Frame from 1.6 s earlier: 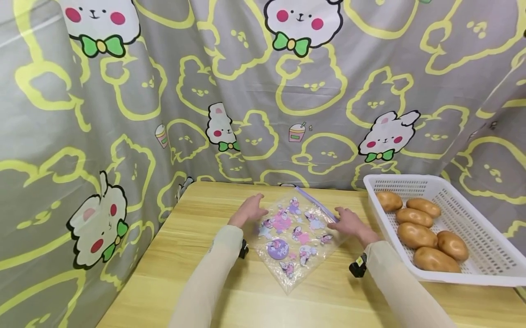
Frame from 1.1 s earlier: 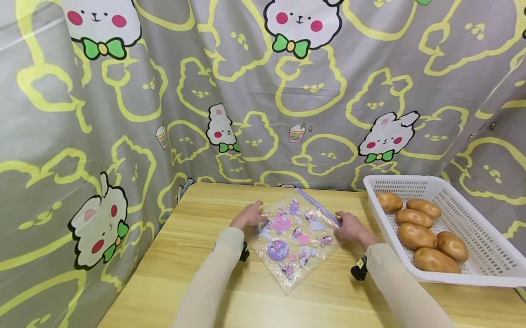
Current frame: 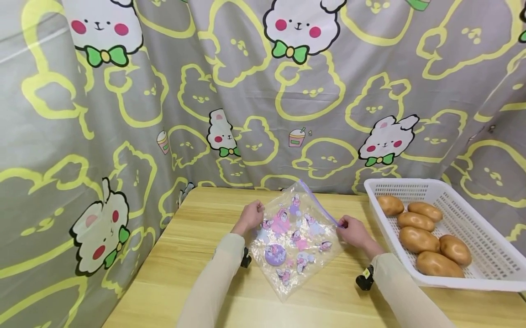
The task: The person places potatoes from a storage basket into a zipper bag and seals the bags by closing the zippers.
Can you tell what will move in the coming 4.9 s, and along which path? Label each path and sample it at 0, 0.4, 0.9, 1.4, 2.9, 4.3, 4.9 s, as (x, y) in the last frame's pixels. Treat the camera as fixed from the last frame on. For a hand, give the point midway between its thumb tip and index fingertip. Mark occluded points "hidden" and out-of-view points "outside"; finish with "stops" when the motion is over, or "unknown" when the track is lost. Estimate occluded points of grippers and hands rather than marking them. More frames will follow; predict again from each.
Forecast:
clear printed zipper bag with purple seal: (293, 239) (292, 232) (294, 230) (293, 226) (290, 228) (285, 233) (285, 232)
left hand: (262, 213) (262, 205) (261, 200) (275, 196) (313, 201) stops
right hand: (340, 229) (337, 225) (331, 232) (329, 232) (326, 238) (316, 247) (317, 246)

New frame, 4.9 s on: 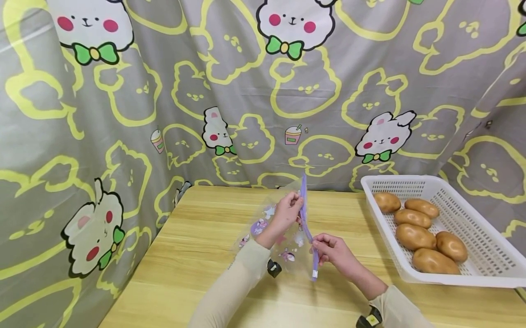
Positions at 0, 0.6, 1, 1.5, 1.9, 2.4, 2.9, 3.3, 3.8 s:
left hand: (305, 202) (306, 202) (304, 203) (302, 205) (303, 210) (297, 211) (287, 210) (277, 210) (270, 211)
right hand: (313, 245) (317, 245) (319, 242) (322, 234) (323, 227) (327, 220) (329, 216) stops

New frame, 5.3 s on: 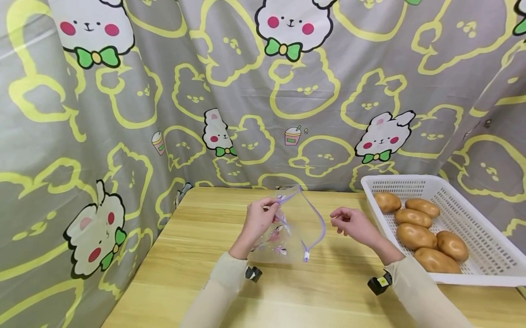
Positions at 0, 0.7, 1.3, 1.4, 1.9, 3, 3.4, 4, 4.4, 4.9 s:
large brown potato: (416, 237) (416, 237) (416, 237) (416, 237) (416, 237) (415, 237) (415, 237) (412, 228) (410, 219) (398, 210)
right hand: (333, 221) (371, 201) (401, 208) (402, 211) (406, 226) (408, 232) (409, 235) (405, 224) (405, 215) (391, 207)

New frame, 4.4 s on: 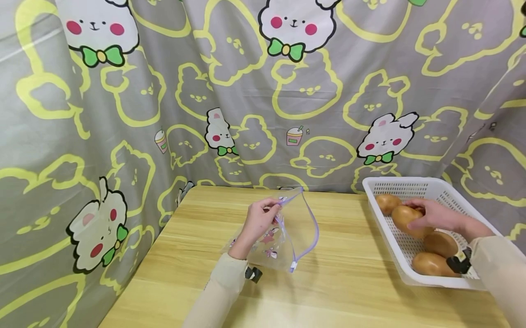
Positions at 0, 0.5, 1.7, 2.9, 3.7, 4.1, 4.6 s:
clear printed zipper bag with purple seal: (277, 234) (277, 235) (280, 234) (286, 234) (287, 233) (288, 231) (290, 230)
large brown potato: (411, 221) (399, 212) (339, 209) (311, 223) (309, 225) (310, 225) (302, 225)
right hand: (406, 217) (393, 209) (334, 207) (306, 223) (305, 223) (309, 221) (311, 219)

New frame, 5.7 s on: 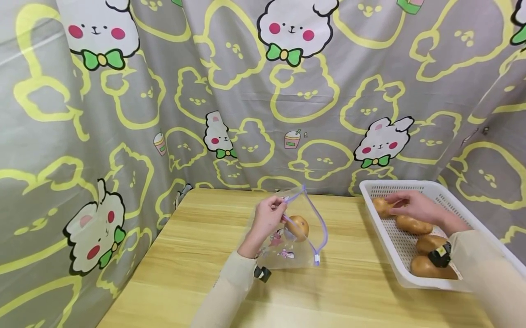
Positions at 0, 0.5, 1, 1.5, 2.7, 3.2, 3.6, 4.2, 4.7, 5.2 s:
oval brown potato: (414, 224) (414, 224) (414, 223) (410, 225) (405, 227) (400, 214) (383, 207) (343, 215) (323, 223) (316, 227)
right hand: (389, 209) (411, 217) (412, 217) (411, 221) (406, 226) (401, 213) (383, 206) (344, 215) (322, 222) (315, 226)

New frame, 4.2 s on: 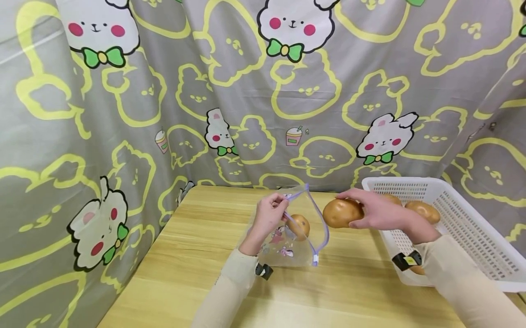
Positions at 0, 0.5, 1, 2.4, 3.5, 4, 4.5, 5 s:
oval brown potato: (343, 213) (323, 221) (316, 225) (304, 235) stops
right hand: (345, 213) (323, 220) (315, 224) (327, 218) (410, 202) (424, 212) stops

